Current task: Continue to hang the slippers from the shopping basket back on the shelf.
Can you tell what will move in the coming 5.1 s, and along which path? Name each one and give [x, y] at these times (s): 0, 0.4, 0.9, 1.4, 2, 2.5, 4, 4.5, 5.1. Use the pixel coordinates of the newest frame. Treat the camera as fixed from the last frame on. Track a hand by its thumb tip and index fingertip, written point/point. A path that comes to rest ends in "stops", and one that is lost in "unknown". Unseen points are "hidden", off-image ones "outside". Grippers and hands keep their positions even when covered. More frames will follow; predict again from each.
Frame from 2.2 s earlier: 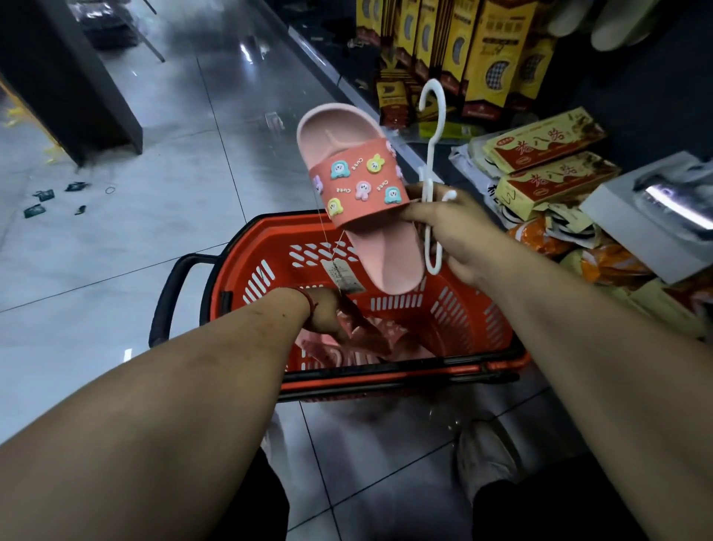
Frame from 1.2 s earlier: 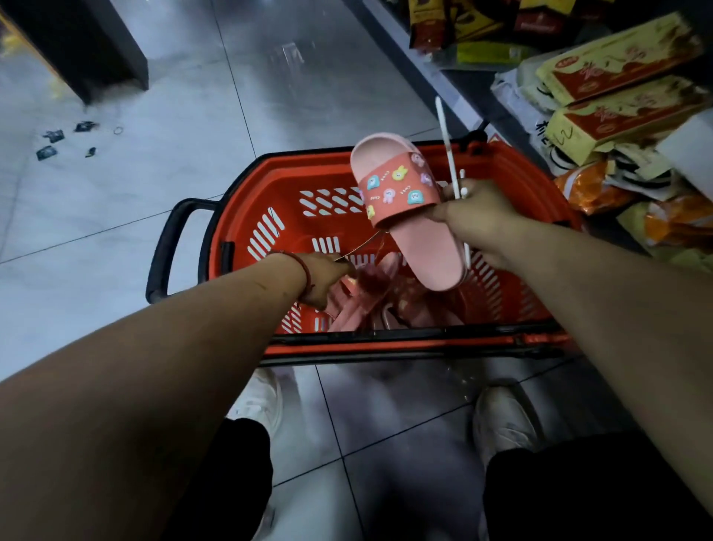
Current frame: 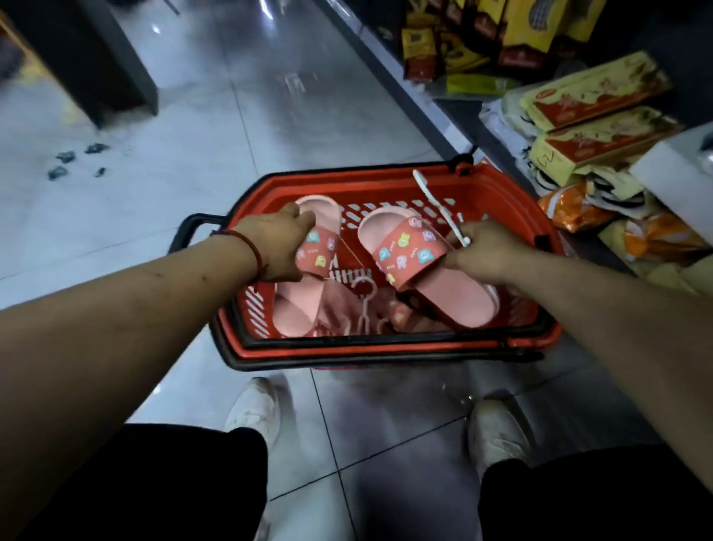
pink slipper with cartoon charms: [426, 265] [401, 244] hidden hidden hidden hidden [431, 208] [406, 184] [371, 218]
pink slipper with cartoon charms: [309, 264] [277, 225] [283, 240] [292, 229] [316, 242] [289, 226] [284, 246] [295, 253] [291, 203]
white plastic slipper hanger: [443, 212] [428, 198] [346, 199] [340, 212] [334, 157] [317, 168] [321, 190] [340, 197] [331, 152]
left hand: [301, 278]/[304, 229] [280, 240]/[257, 176] [281, 236]/[268, 184] [279, 232]/[270, 183] [337, 214]/[317, 216] [302, 194]/[295, 208] [298, 205]/[276, 227] [317, 209]/[285, 230] [312, 165]/[305, 184]
right hand: [443, 261]/[442, 251] [409, 236]/[421, 234] [354, 227]/[359, 237] [347, 224]/[356, 238] [334, 177]/[347, 190] [346, 215]/[324, 196] [430, 206]/[464, 149] [420, 190]/[440, 122] [381, 228]/[391, 171]

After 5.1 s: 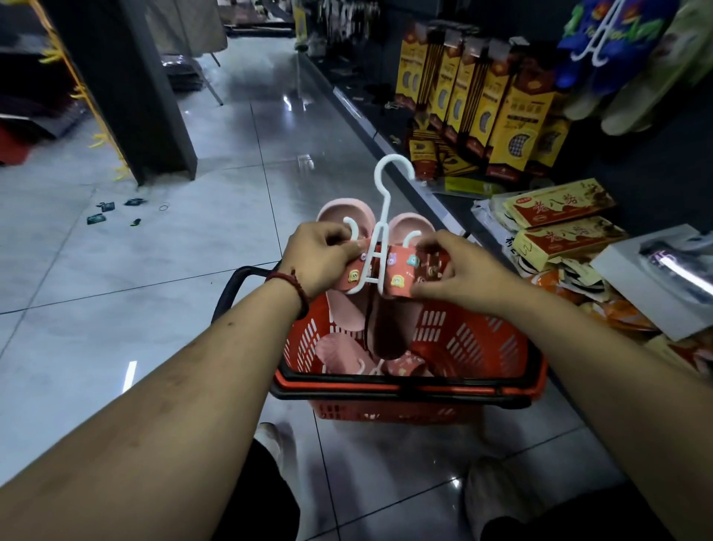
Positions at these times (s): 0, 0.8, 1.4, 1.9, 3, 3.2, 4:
pink slipper with cartoon charms: [403, 281] [416, 268] outside hidden outside [572, 267] [415, 295]
pink slipper with cartoon charms: [348, 265] [351, 264] [672, 251] outside [711, 261] [474, 250] [329, 236]
white plastic slipper hanger: [380, 234] [381, 223] outside hidden outside [545, 176] [387, 259]
left hand: [366, 242]/[359, 254] [357, 233]/[356, 234] outside unknown
right hand: [411, 289]/[419, 250] [409, 228]/[411, 230] outside unknown

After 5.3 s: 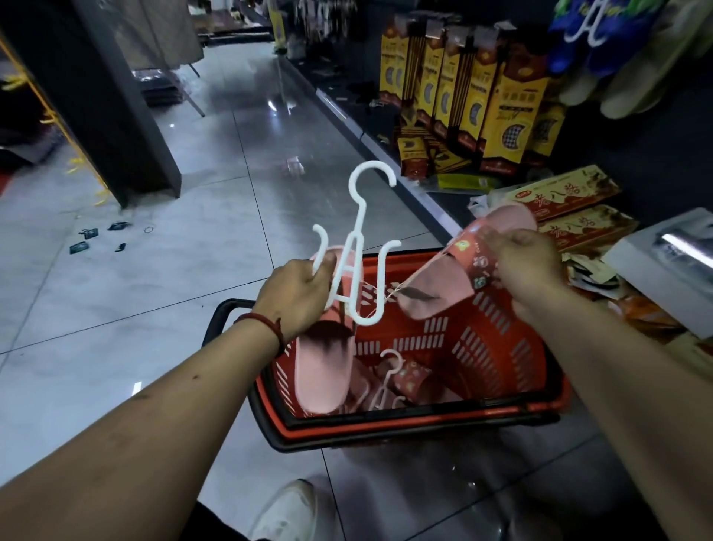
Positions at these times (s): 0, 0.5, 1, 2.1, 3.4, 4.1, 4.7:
pink slipper with cartoon charms: [466, 261] [420, 257] [424, 262] [391, 278] [445, 278] [405, 283] [414, 309]
pink slipper with cartoon charms: [329, 332] [356, 328] [333, 358] [311, 272] [337, 305] [347, 284] [356, 309]
white plastic slipper hanger: [355, 248] [323, 292] [383, 260] [358, 243] [361, 259] [369, 246] [394, 284]
left hand: [334, 246]/[323, 299] [378, 296]/[373, 295] [385, 266]/[399, 289] [283, 224]/[289, 249] [357, 280]/[337, 297] [355, 261]/[356, 268] [375, 298]/[358, 299]
right hand: [484, 226]/[477, 246] [385, 268]/[391, 231] [369, 305]/[364, 300] [413, 237]/[400, 279] [454, 243]/[452, 236] [410, 262]/[404, 246] [419, 304]/[416, 287]

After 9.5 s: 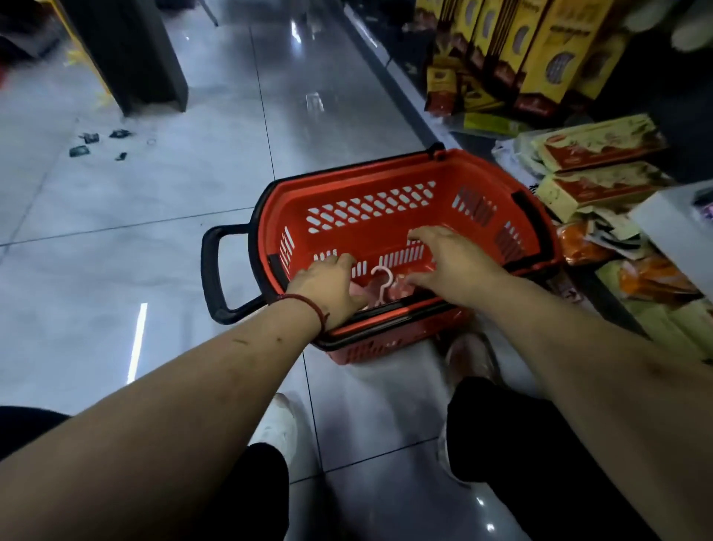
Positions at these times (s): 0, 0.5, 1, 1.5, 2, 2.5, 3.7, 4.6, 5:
pink slipper with cartoon charms: [362, 293] [362, 293] [362, 293] [273, 307] [272, 302] [233, 267] [218, 238] [235, 221] [231, 223]
white plastic slipper hanger: [382, 290] [382, 290] [382, 290] [382, 290] [292, 305] [289, 263] [261, 234] [241, 179] [226, 168]
left hand: [375, 294]/[352, 261] [262, 332]/[257, 269] [266, 323]/[270, 284] [268, 308]/[262, 282] [262, 317]/[272, 308] [214, 255]/[229, 254] [230, 176]/[223, 176] [253, 198]/[229, 181] [266, 223]/[260, 217]
right hand: [405, 279]/[411, 234] [373, 324]/[376, 274] [333, 322]/[335, 283] [313, 303]/[323, 288] [304, 292]/[304, 294] [320, 236]/[317, 248] [296, 218]/[301, 216] [278, 145]/[281, 148] [264, 132]/[264, 137]

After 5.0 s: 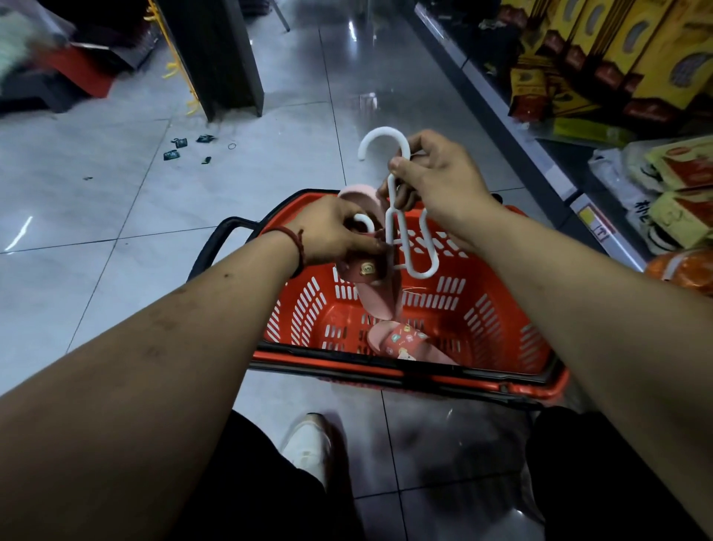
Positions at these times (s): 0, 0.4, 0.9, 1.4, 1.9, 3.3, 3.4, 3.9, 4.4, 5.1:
pink slipper with cartoon charms: [369, 252] [337, 197] [340, 27] [328, 26] [345, 53] [347, 261] [350, 255] [332, 231] [332, 223] [364, 251]
pink slipper with cartoon charms: [410, 345] [410, 345] [313, 300] [347, 299] [369, 296] [430, 214] [422, 224] [389, 229] [402, 247] [450, 216]
white plastic slipper hanger: [396, 207] [368, 150] outside outside outside [391, 208] [391, 198] [366, 173] [374, 181] [420, 184]
left hand: [386, 248]/[379, 240] [359, 191]/[345, 185] [364, 25]/[342, 17] [343, 18]/[321, 16] [358, 30]/[342, 27] [379, 230]/[355, 237] [379, 221]/[358, 229] [357, 196]/[345, 197] [356, 204]/[349, 199] [385, 228]/[385, 206]
right hand: [398, 160]/[395, 163] [440, 219]/[434, 208] [384, 308]/[372, 249] [337, 303]/[337, 242] [363, 305]/[371, 258] [428, 206]/[436, 145] [422, 219]/[424, 157] [395, 253]/[379, 186] [393, 223]/[406, 218] [447, 202]/[455, 201]

